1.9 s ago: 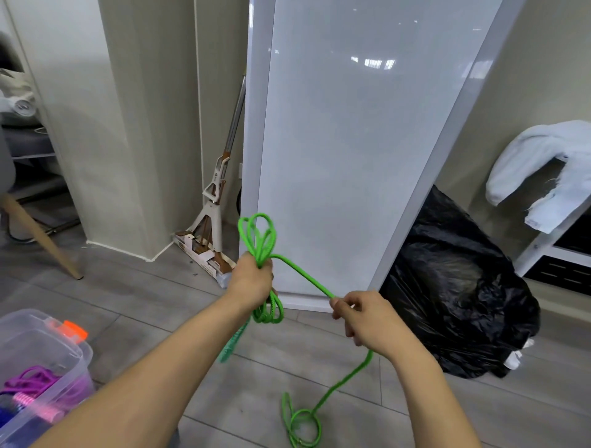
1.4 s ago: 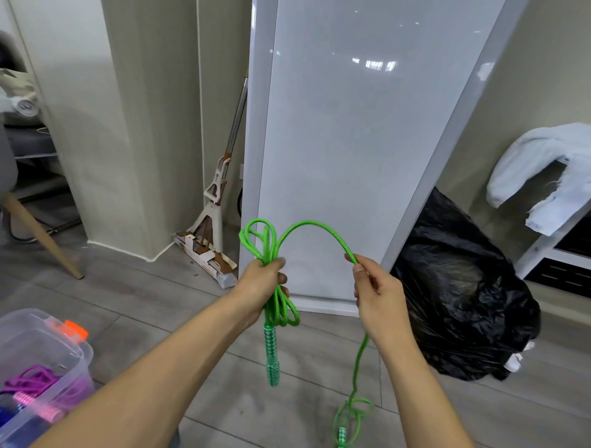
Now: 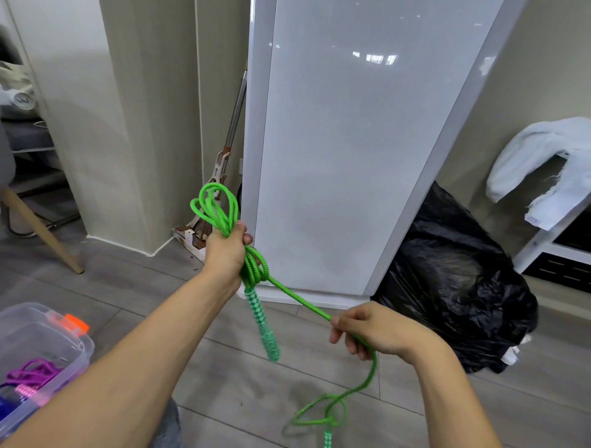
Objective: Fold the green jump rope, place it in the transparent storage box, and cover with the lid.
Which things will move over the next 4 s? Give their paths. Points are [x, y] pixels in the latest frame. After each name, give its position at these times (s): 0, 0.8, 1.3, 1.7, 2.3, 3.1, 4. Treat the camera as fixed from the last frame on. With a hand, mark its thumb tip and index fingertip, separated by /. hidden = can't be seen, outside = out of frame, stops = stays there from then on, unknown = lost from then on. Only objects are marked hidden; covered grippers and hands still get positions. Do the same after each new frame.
green jump rope: [236, 240] [304, 282] [270, 252] [260, 239] [272, 264] [267, 249] [280, 258]
left hand: [239, 224]/[242, 228] [319, 279]/[313, 287] [275, 240]/[277, 244] [266, 229]/[277, 235] [284, 254]/[289, 260] [278, 234]/[276, 239] [297, 248]/[299, 261]
right hand: [335, 313]/[340, 336] [321, 279]/[325, 290] [325, 294]/[323, 305] [317, 379]/[310, 367] [318, 303]/[313, 303] [287, 338]/[284, 334] [343, 278]/[334, 285]

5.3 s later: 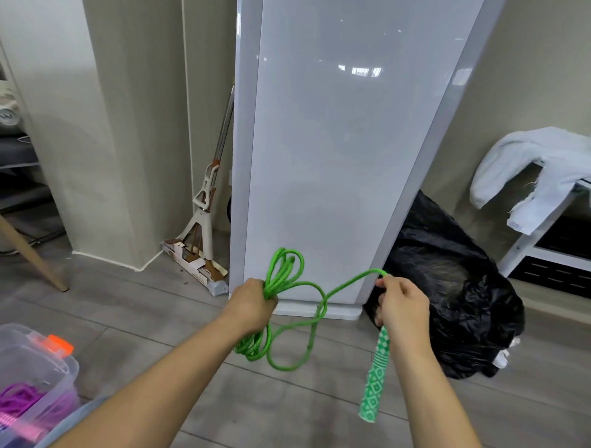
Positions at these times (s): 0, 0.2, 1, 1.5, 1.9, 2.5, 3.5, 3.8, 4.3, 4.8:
green jump rope: [271, 303] [263, 274] [251, 272] [268, 280] [283, 294] [249, 265] [293, 301] [279, 308] [286, 337] [295, 299]
left hand: [274, 295]/[268, 299] [272, 265]/[277, 272] [268, 257]/[269, 270] [280, 272]/[280, 276] [299, 285]/[309, 290] [253, 256]/[257, 259] [312, 308]/[316, 302] [296, 307]/[287, 315] [283, 354]/[275, 335] [326, 307]/[312, 319]
right hand: [386, 283]/[375, 288] [351, 298]/[355, 311] [339, 295]/[339, 317] [356, 281]/[342, 276] [312, 290]/[309, 284] [292, 302]/[292, 311] [319, 290]/[315, 296] [310, 297]/[318, 308] [296, 317]/[301, 316] [320, 310]/[322, 318]

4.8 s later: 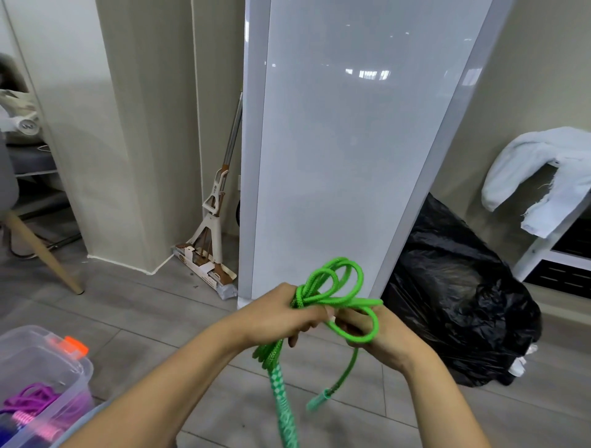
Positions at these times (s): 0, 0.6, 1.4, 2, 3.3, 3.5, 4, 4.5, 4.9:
green jump rope: [303, 303] [285, 290] [325, 292] [304, 344] [270, 287] [298, 377] [294, 269] [311, 276] [304, 275]
left hand: [334, 311]/[320, 323] [297, 276]/[282, 281] [326, 290]/[329, 300] [307, 346]/[306, 333] [268, 299]/[262, 287] [294, 378]/[306, 363] [297, 266]/[301, 267] [316, 275]/[320, 273] [307, 276]/[307, 271]
right hand: [327, 314]/[330, 322] [309, 318]/[294, 326] [336, 297]/[335, 313] [335, 306]/[332, 318] [347, 320]/[337, 321] [361, 284]/[347, 283] [369, 277]/[351, 294] [386, 257]/[375, 267] [363, 282]/[359, 296]

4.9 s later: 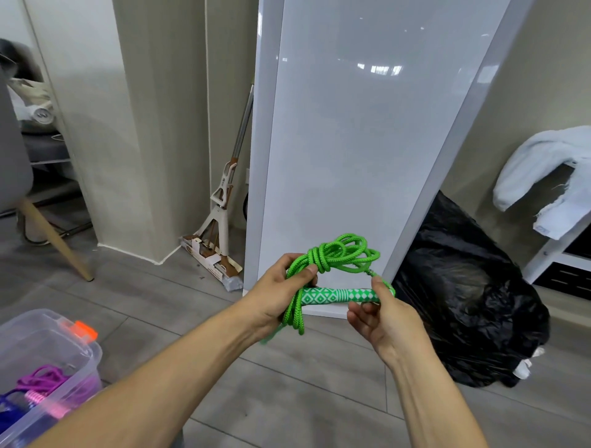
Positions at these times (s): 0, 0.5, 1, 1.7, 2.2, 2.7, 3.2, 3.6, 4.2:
green jump rope: [311, 268] [312, 276] [321, 284] [258, 275] [273, 270] [239, 280] [229, 283] [265, 296] [111, 295]
left hand: [314, 269]/[314, 264] [313, 269]/[311, 271] [328, 291]/[332, 277] [268, 250]/[261, 255] [279, 241]/[281, 250] [236, 255]/[231, 261] [246, 255]/[239, 262] [275, 306]/[265, 286] [107, 331]/[90, 307]
right hand: [370, 277]/[366, 291] [361, 284]/[361, 299] [331, 294]/[335, 315] [300, 375]/[308, 380] [267, 347]/[282, 312] [269, 340]/[280, 349] [315, 358]/[323, 353] [318, 345]/[309, 323] [132, 303]/[128, 280]

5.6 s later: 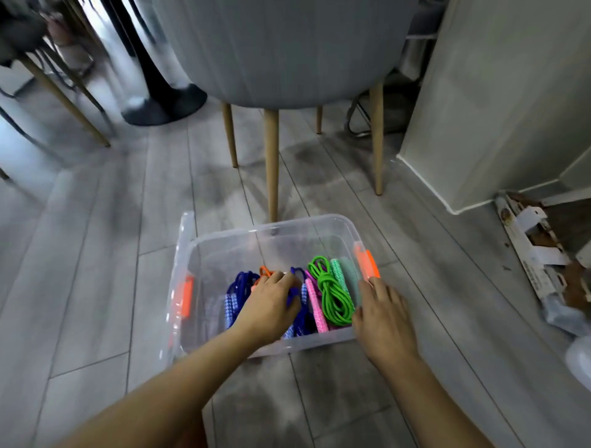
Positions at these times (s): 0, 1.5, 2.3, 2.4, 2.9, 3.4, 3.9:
green jump rope: [331, 291] [331, 291] [335, 294] [335, 295] [416, 340] outside outside
transparent storage box: [275, 291] [275, 291] [281, 297] [280, 297] [358, 318] outside outside
clear lid with orange handle: [178, 288] [271, 281] [282, 280] [282, 280] [361, 300] [580, 445] outside
left hand: [293, 296]/[295, 285] [290, 350]/[295, 326] [193, 305]/[189, 324] [192, 301]/[198, 320] [270, 286]/[272, 301] [448, 353]/[434, 358] outside
right hand: [359, 324]/[362, 295] [368, 302]/[371, 272] [369, 285]/[389, 291] [366, 284]/[375, 291] [465, 356]/[463, 365] outside outside

